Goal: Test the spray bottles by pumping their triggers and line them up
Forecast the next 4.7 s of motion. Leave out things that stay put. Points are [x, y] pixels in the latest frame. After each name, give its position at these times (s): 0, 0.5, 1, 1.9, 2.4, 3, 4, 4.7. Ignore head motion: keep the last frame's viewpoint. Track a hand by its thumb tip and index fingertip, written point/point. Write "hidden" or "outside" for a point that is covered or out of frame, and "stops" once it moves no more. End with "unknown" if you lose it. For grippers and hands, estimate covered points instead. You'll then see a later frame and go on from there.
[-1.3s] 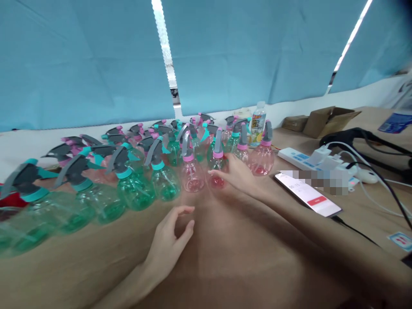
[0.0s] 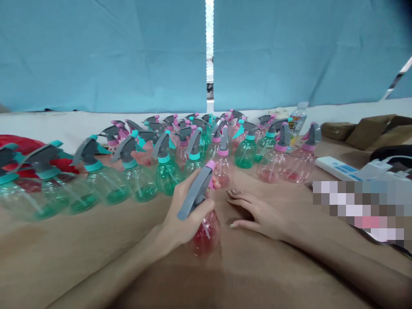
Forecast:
left hand: [209, 199]/[212, 194] [208, 197]/[207, 194] [211, 193]/[210, 186] [212, 190]/[211, 184] [214, 191]/[213, 182] [214, 191]/[214, 179] [213, 192]/[214, 181] [211, 193]/[210, 184]

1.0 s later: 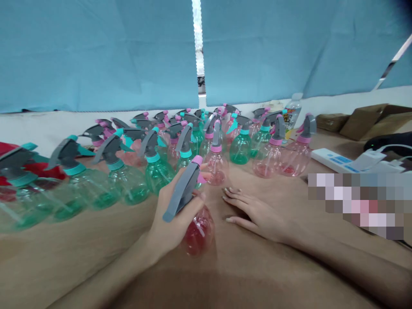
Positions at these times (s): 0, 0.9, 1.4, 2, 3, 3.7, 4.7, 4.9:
left hand: [202, 193]/[202, 186] [203, 190]/[203, 184] [206, 192]/[205, 181] [206, 191]/[206, 178] [204, 193]/[205, 181] [202, 194]/[201, 184] [204, 195]/[212, 178] [204, 196]/[211, 179]

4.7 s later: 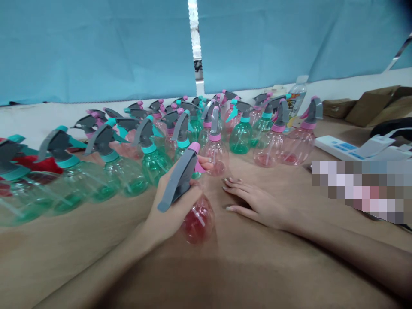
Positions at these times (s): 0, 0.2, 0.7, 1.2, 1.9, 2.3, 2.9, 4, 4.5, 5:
left hand: [202, 185]/[210, 167] [202, 186]/[209, 168] [201, 184]/[210, 166] [201, 189]/[204, 179] [201, 183]/[205, 166] [201, 183]/[205, 167] unknown

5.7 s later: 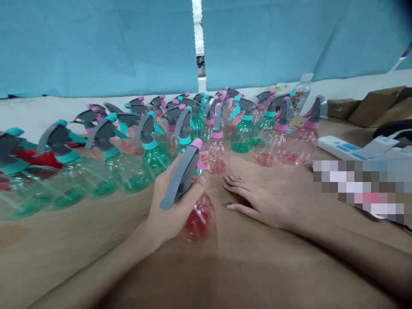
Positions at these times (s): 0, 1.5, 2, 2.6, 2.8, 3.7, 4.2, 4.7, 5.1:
pink spray bottle with grey trigger head: [194, 199] [194, 203] [195, 200] [195, 200] [206, 199] [256, 158] [247, 147] [243, 142] [243, 140]
left hand: [201, 180]/[203, 168] [205, 181]/[206, 178] [203, 180]/[204, 168] [202, 178]/[205, 166] [211, 176]/[213, 165] [236, 184]/[227, 166] [233, 194]/[229, 190] [244, 186]/[243, 183] [249, 171]/[247, 171]
right hand: [230, 208]/[224, 186] [230, 209]/[223, 187] [230, 209]/[223, 187] [231, 219]/[222, 192] [236, 234]/[226, 193] [249, 170]/[262, 157] [243, 154]/[256, 142] [238, 150]/[251, 128] [286, 149]/[285, 142]

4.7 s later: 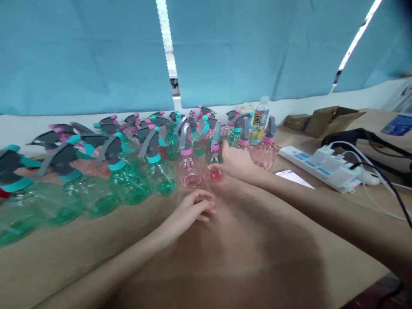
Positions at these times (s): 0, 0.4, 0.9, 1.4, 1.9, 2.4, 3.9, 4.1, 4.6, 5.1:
pink spray bottle with grey trigger head: [243, 143] [243, 143] [243, 143] [239, 151] [245, 172] [181, 229] [150, 219] stops
left hand: [214, 202]/[214, 199] [219, 187]/[218, 187] [232, 181]/[228, 175] [229, 183]/[226, 178] [221, 189]/[218, 183] [197, 196]/[192, 181] [167, 197]/[174, 175] [167, 197]/[174, 169] [166, 196]/[174, 177] [166, 196]/[171, 192]
right hand: [211, 166]/[222, 145] [247, 165]/[248, 158] [242, 160]/[245, 143] [235, 158]/[241, 146] [238, 185]/[247, 164] [171, 267]/[190, 207] [195, 246]/[192, 214] stops

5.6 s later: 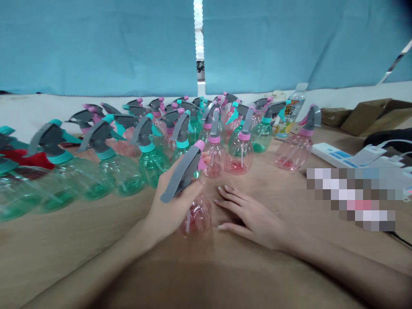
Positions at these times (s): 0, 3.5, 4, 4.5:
left hand: [202, 178]/[205, 158] [195, 180]/[198, 176] [195, 181]/[198, 175] [202, 179]/[207, 156]

